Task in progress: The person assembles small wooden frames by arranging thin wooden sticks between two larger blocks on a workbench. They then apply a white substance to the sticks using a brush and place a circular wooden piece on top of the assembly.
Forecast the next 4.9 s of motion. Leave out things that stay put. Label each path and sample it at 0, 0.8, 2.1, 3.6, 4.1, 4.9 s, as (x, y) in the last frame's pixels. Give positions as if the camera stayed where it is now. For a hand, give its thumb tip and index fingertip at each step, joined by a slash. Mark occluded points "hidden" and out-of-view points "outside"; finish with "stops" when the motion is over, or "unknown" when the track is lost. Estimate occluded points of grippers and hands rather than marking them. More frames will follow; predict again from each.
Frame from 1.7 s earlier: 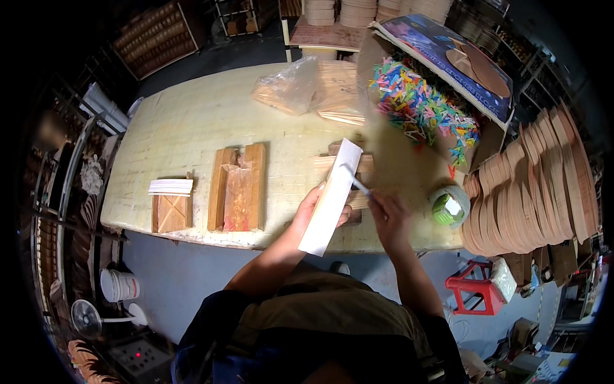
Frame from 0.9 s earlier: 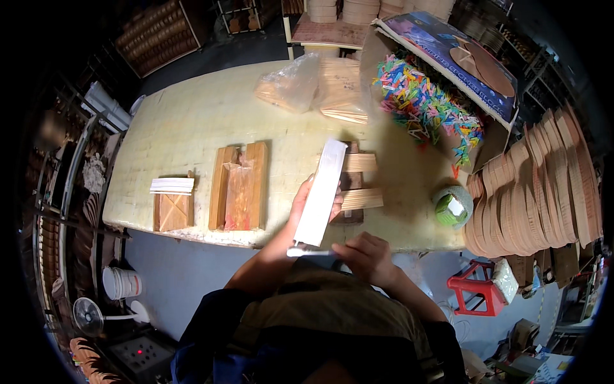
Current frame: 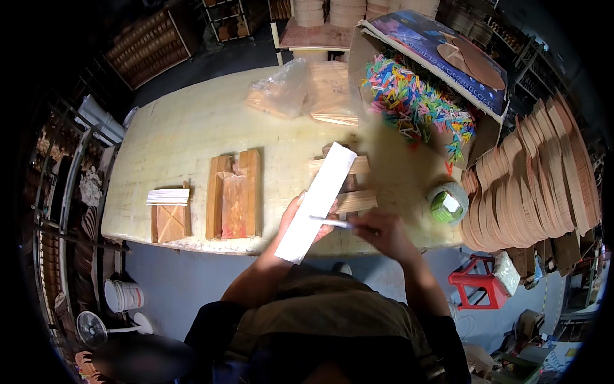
white and purple toothbrush: (336, 223) (384, 159) (327, 220) (380, 211) (476, 215) (369, 183)
long bundle of white-coated sticks: (317, 203) (322, 209) (243, 186) (165, 216) (174, 215) (174, 215)
left hand: (304, 192)/(334, 200) (310, 197)/(337, 206) (241, 183)/(264, 170) (175, 218)/(166, 219) (344, 213)/(343, 190) (340, 217)/(345, 195)
right hand: (365, 218)/(364, 210) (391, 183)/(394, 174) (346, 231)/(345, 220) (378, 232)/(381, 221) (468, 234)/(468, 227) (365, 194)/(370, 194)

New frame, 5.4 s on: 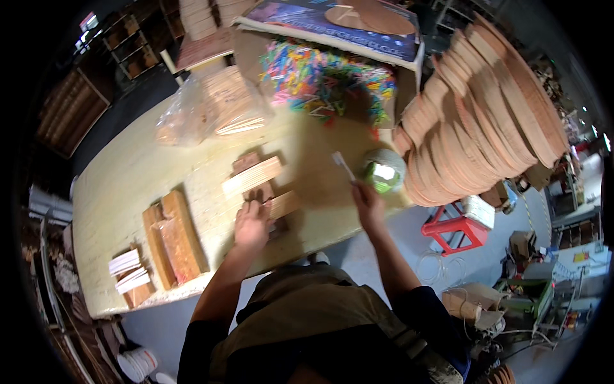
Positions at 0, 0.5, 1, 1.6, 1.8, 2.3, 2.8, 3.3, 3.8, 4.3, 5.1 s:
white and purple toothbrush: (347, 170) (391, 174) (395, 187) (343, 199) (355, 184) (340, 198) (326, 208) (350, 174) (392, 173) (395, 182) hidden
bundle of thin wooden sticks: (272, 208) (276, 204) (306, 202) (311, 201) (306, 204) (308, 205) (300, 209) (293, 211) (285, 208) (285, 209) (278, 198)
left hand: (272, 222)/(270, 202) (271, 214)/(267, 201) (295, 192)/(311, 198) (297, 189)/(325, 196) (295, 190)/(324, 199) (293, 194)/(321, 201) (287, 199)/(314, 206) (280, 199)/(305, 204) (271, 202)/(299, 203) (274, 201)/(300, 204) (266, 188)/(291, 186)
right hand: (353, 190)/(354, 184) (395, 184)/(401, 181) (399, 186)/(401, 190) (356, 213)/(356, 205) (369, 201)/(369, 193) (358, 213)/(359, 205) (346, 207)/(346, 201) (357, 196)/(356, 189) (400, 188)/(400, 184) (399, 186)/(400, 186) (326, 234)/(325, 228)

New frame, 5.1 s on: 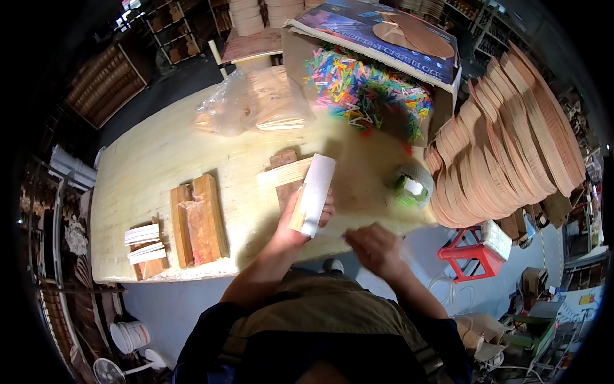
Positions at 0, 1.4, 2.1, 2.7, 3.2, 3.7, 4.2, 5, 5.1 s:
white and purple toothbrush: hidden (347, 188) (339, 188) (339, 172) (384, 197) (376, 202) (384, 207) (332, 181) (327, 176)
bundle of thin wooden sticks: (313, 195) (306, 208) (294, 212) (292, 217) (191, 211) (196, 203) (189, 204) stops
bundle of thin wooden sticks: (286, 174) (286, 174) (286, 174) (286, 174) (286, 174) (286, 174) (291, 173) (308, 200) (304, 201)
left hand: (302, 184)/(326, 186) (297, 199)/(320, 205) (292, 202)/(310, 209) (282, 207)/(307, 214) (185, 215)/(192, 200) (194, 214)/(195, 206) (279, 190)/(274, 169) (292, 215)/(294, 194) (293, 216)/(295, 194)
right hand: (353, 235)/(353, 229) (355, 204)/(356, 197) (349, 205)/(349, 197) (349, 189)/(350, 184) (389, 210)/(384, 207) (383, 215)/(378, 214) (390, 220)/(385, 219) (331, 198)/(339, 190) (323, 191)/(331, 184)

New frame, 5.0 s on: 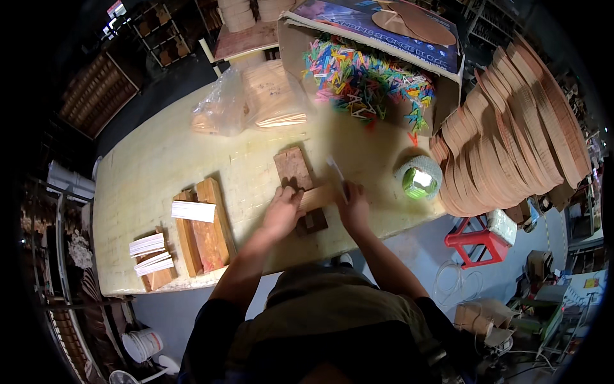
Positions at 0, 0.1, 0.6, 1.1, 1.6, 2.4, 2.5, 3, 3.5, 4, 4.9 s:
white and purple toothbrush: (340, 177) (334, 171) (376, 171) (438, 194) (433, 187) (407, 207) (402, 216) (405, 199) (399, 195) (410, 189) (437, 189)
bundle of thin wooden sticks: (316, 198) (312, 199) (313, 200) (312, 198) (333, 205) (388, 194) (387, 194) (386, 187) (371, 187) (378, 200) (359, 203)
left hand: (301, 214)/(301, 193) (302, 214)/(303, 192) (301, 213)/(301, 194) (299, 210)/(296, 194) (324, 204)/(332, 206) (376, 187)/(396, 194) (377, 188)/(397, 196) (370, 182)/(393, 187) (356, 182)/(381, 184) (362, 194)/(386, 200) (347, 200)/(365, 202)
right hand: (340, 194)/(347, 185) (331, 188)/(338, 179) (381, 189)/(380, 182) (449, 207)/(450, 204) (440, 193)/(440, 193) (420, 222)/(421, 215) (422, 222)/(423, 215) (388, 224)/(378, 228) (395, 214)/(397, 215) (423, 199)/(428, 197) (441, 194)/(443, 195)

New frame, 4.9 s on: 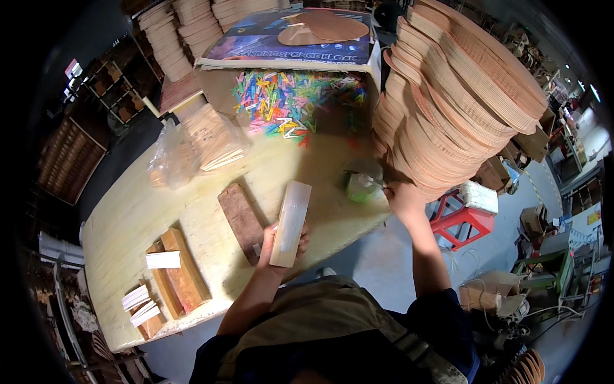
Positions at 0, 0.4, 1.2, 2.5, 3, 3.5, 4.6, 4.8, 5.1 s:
white and purple toothbrush: (380, 186) (371, 192) (327, 209) (323, 196) (296, 226) (292, 251) (288, 244) (280, 254) (304, 191)
bundle of thin wooden sticks: (291, 224) (296, 227) (296, 225) (281, 225) (277, 218) (264, 216) (267, 217) (267, 217) (278, 227)
left hand: (281, 223)/(301, 220) (286, 225)/(306, 225) (284, 225)/(306, 224) (267, 223)/(295, 219) (261, 218)/(284, 212) (248, 216)/(275, 208) (254, 217)/(274, 210) (255, 217)/(274, 212) (267, 226)/(287, 221)
right hand: (385, 190)/(389, 190) (377, 191)/(382, 193) (345, 212)/(343, 203) (333, 213)/(333, 206) (316, 234)/(313, 227) (316, 243)/(312, 237) (305, 246)/(301, 239) (305, 252)/(301, 245) (317, 205)/(317, 197)

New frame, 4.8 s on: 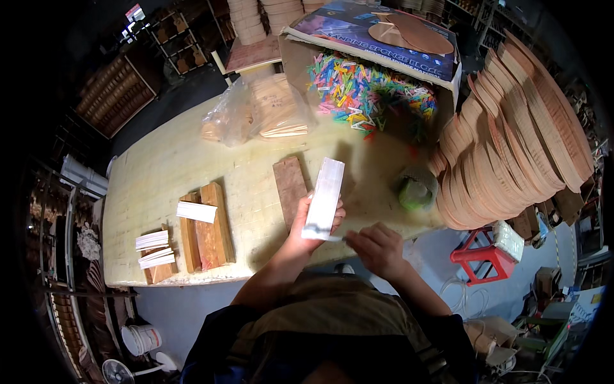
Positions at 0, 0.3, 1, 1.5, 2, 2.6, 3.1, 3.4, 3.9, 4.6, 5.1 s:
white and purple toothbrush: (329, 237) (368, 183) (371, 181) (329, 234) (344, 199) (343, 206) (320, 247) (321, 234) (355, 187) (392, 210) (397, 204)
bundle of thin wooden sticks: (324, 198) (333, 210) (332, 215) (318, 200) (316, 201) (315, 202) (299, 196) (306, 199) (303, 212) (243, 226) (198, 242)
left hand: (313, 194)/(333, 195) (323, 206)/(343, 207) (321, 213)/(340, 218) (308, 198)/(328, 199) (304, 198)/(329, 200) (300, 197)/(326, 199) (287, 193)/(314, 192) (292, 197)/(321, 196) (290, 210)/(315, 212) (229, 234)/(246, 218) (194, 253)/(194, 235)
right hand: (354, 242)/(353, 233) (377, 200)/(379, 193) (383, 201)/(383, 193) (350, 233)/(349, 224) (360, 216)/(360, 208) (367, 214)/(366, 206) (344, 244)/(344, 237) (341, 239)/(342, 229) (365, 201)/(366, 198) (396, 208)/(398, 207) (400, 210)/(401, 208)

